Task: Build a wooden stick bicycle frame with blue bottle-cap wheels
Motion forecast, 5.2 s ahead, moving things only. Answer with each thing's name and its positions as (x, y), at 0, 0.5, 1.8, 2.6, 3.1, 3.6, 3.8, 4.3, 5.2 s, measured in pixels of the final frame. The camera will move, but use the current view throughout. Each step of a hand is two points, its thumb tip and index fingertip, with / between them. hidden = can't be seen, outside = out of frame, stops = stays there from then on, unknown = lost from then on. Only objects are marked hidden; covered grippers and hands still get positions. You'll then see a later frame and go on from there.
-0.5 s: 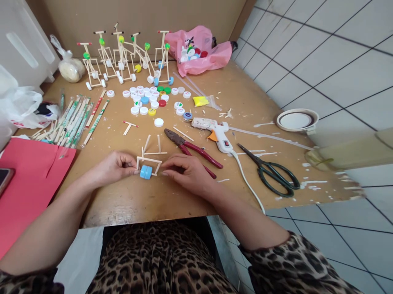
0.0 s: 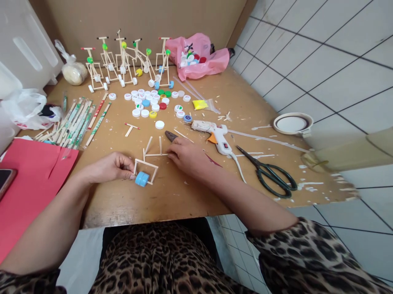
blue bottle-cap wheel on axle: (142, 179) (142, 180) (149, 158) stops
U-shaped wooden stick frame: (146, 165) (146, 165) (150, 148) stops
wooden crossbar with two angled sticks: (154, 150) (154, 151) (148, 129) stops
left hand: (138, 179)/(134, 179) (138, 180)/(135, 180) (144, 157)/(142, 161) stops
right hand: (169, 152)/(168, 156) (167, 155)/(168, 158) (160, 155)/(157, 156) (157, 156)/(157, 161) stops

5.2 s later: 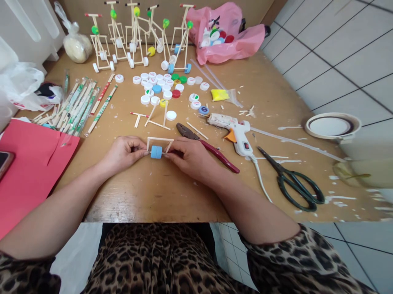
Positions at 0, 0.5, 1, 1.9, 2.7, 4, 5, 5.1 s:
U-shaped wooden stick frame: (160, 140) (160, 140) (158, 139) (158, 139) (165, 144) (156, 131) (142, 123) (139, 122)
left hand: (149, 151)/(148, 154) (149, 152)/(147, 155) (148, 152)/(146, 156) (147, 151)/(146, 155) (149, 154)/(150, 154) (152, 143)/(149, 143) (142, 136)/(136, 137) (140, 136)/(133, 135)
right hand: (165, 151)/(164, 157) (165, 151)/(163, 155) (168, 151)/(162, 156) (165, 150)/(164, 149) (166, 152)/(166, 158) (166, 155)/(163, 158) (237, 122)/(233, 128) (243, 131)/(245, 138)

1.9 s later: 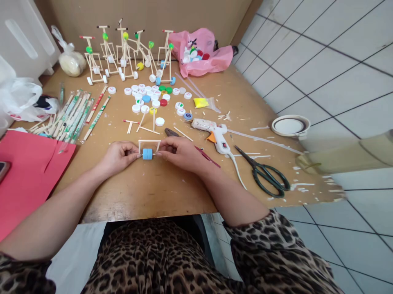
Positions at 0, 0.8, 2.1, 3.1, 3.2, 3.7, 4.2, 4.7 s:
U-shaped wooden stick frame: (149, 142) (156, 147) (147, 135) (135, 129) (132, 128) (127, 134) stops
white hot glue gun: (214, 131) (214, 131) (214, 131) (214, 131) (215, 131) (215, 129) (222, 108) (197, 132)
left hand: (140, 154)/(139, 157) (141, 156)/(143, 156) (144, 145)/(141, 146) (135, 140)/(130, 141) (133, 140)/(127, 140) (124, 140)/(119, 141) (148, 159)/(151, 150) (143, 154)/(146, 147)
right hand: (156, 152)/(155, 151) (157, 153)/(157, 159) (157, 156)/(155, 160) (214, 126)/(212, 131) (221, 132)/(223, 138) (218, 141)/(220, 142) (218, 130)/(227, 118) (197, 139)/(198, 132)

